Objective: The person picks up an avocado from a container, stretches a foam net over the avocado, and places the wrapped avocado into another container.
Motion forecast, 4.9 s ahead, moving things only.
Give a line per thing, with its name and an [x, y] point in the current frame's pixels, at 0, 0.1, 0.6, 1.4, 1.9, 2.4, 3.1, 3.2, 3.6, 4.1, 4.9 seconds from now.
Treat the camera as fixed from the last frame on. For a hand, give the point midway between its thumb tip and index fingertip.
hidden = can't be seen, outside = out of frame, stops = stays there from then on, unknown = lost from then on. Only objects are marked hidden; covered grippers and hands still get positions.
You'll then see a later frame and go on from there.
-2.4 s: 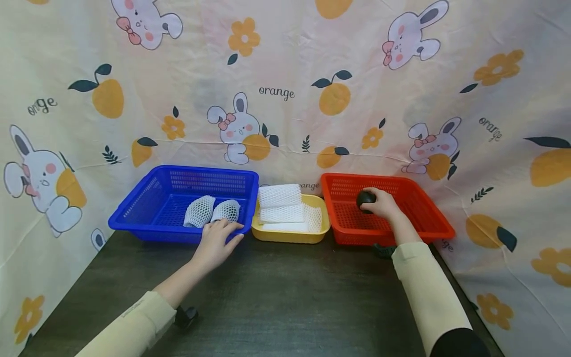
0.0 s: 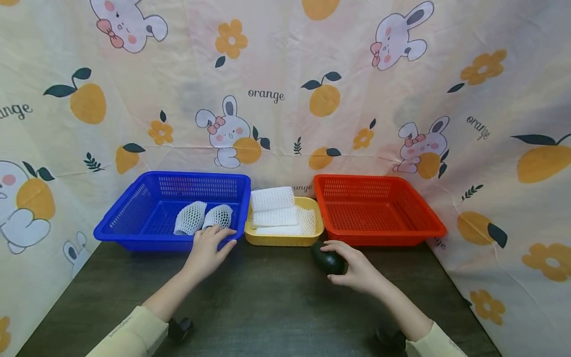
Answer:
dark green avocado: [328, 259] [326, 267] [324, 284] stops
left hand: [235, 240] [235, 238] [235, 238] [235, 239] [235, 239] [234, 237] [242, 210] [246, 207] [253, 201] [265, 203] [268, 226]
right hand: [324, 266] [323, 271] [320, 292] [317, 289] [318, 284] [323, 276] [324, 233] [323, 227] [314, 211] [297, 214] [297, 222]

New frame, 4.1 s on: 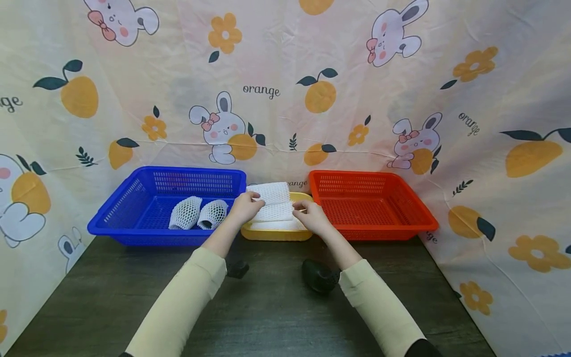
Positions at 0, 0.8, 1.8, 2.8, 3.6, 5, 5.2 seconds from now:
white foam net sleeve: [274, 224] [279, 223] [279, 216] [282, 205] [284, 218] [279, 247] [278, 246]
left hand: [261, 199] [264, 222] [260, 203] [262, 197] [264, 215] [277, 240] [275, 238]
right hand: [292, 210] [293, 218] [296, 209] [305, 194] [308, 205] [299, 230] [299, 231]

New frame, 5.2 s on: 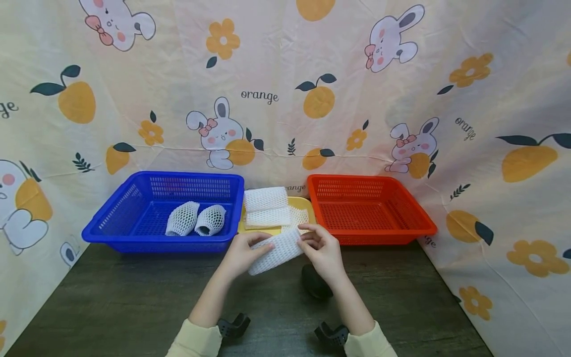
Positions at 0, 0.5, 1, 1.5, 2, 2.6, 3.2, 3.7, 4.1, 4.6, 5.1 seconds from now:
white foam net sleeve: [277, 251] [273, 245] [271, 243] [271, 246] [277, 236] [275, 246] [269, 241] [270, 250] [273, 242] stops
left hand: [273, 243] [269, 235] [260, 230] [265, 232] [275, 238] [274, 244] [256, 232] [270, 238] [272, 243] [266, 241] [266, 241]
right hand: [298, 235] [295, 239] [296, 245] [294, 246] [294, 241] [297, 238] [296, 252] [293, 250] [295, 244] [306, 238] [308, 253]

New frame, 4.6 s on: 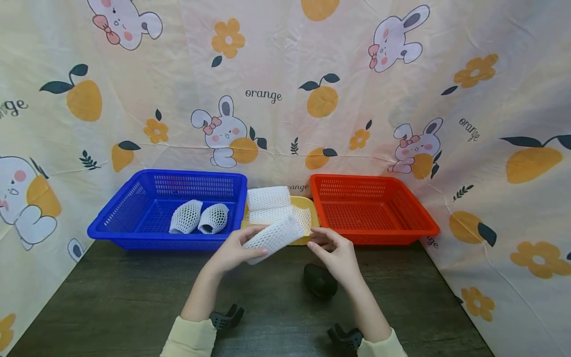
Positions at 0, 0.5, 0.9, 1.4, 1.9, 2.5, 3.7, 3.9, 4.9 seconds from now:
dark green avocado: [320, 281] [320, 281] [320, 281] [319, 280] [319, 279] [320, 278] [312, 237] [311, 233] [304, 236]
left hand: [269, 239] [269, 240] [267, 239] [265, 238] [263, 235] [262, 234] [258, 235] [256, 235] [262, 236]
right hand: [309, 237] [311, 252] [315, 263] [315, 277] [315, 280] [317, 278] [311, 239] [312, 234] [306, 233]

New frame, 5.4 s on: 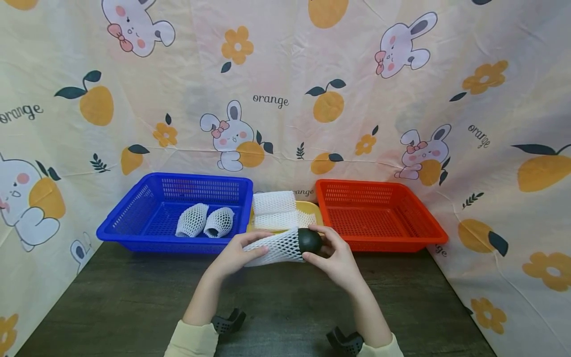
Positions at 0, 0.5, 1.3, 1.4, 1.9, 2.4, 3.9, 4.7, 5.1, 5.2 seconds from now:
dark green avocado: [301, 243] [296, 242] [290, 242] [290, 241] [287, 244] [284, 247] [288, 249] [288, 243] [288, 241] [289, 238]
white foam net sleeve: [273, 248] [274, 247] [275, 247] [275, 247] [278, 247] [279, 249] [284, 250] [286, 242] [287, 240] [288, 237]
left hand: [271, 243] [272, 242] [272, 241] [272, 241] [273, 242] [276, 241] [278, 241] [271, 237] [269, 233] [268, 230]

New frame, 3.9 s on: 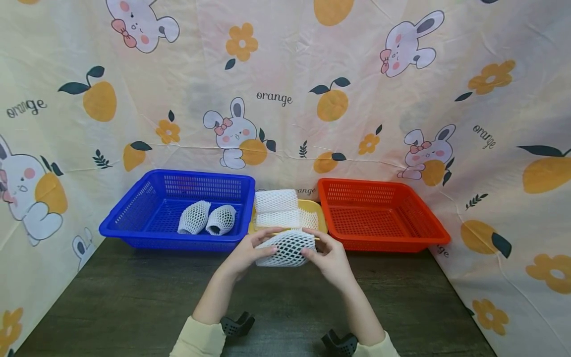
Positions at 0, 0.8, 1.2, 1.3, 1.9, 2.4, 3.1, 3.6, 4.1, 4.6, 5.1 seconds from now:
dark green avocado: [290, 248] [290, 242] [291, 240] [291, 237] [287, 235] [282, 236] [271, 234] [246, 222] [222, 216] [197, 207] [185, 203]
white foam net sleeve: [286, 249] [288, 241] [290, 239] [290, 236] [286, 234] [282, 236] [270, 233] [246, 221] [222, 215] [197, 206] [185, 202]
left hand: [280, 239] [273, 236] [272, 231] [271, 229] [283, 236] [278, 237] [261, 230] [240, 218] [217, 211] [193, 200] [182, 194]
right hand: [301, 241] [307, 237] [308, 237] [310, 236] [306, 236] [300, 240] [314, 239] [336, 237] [344, 237] stops

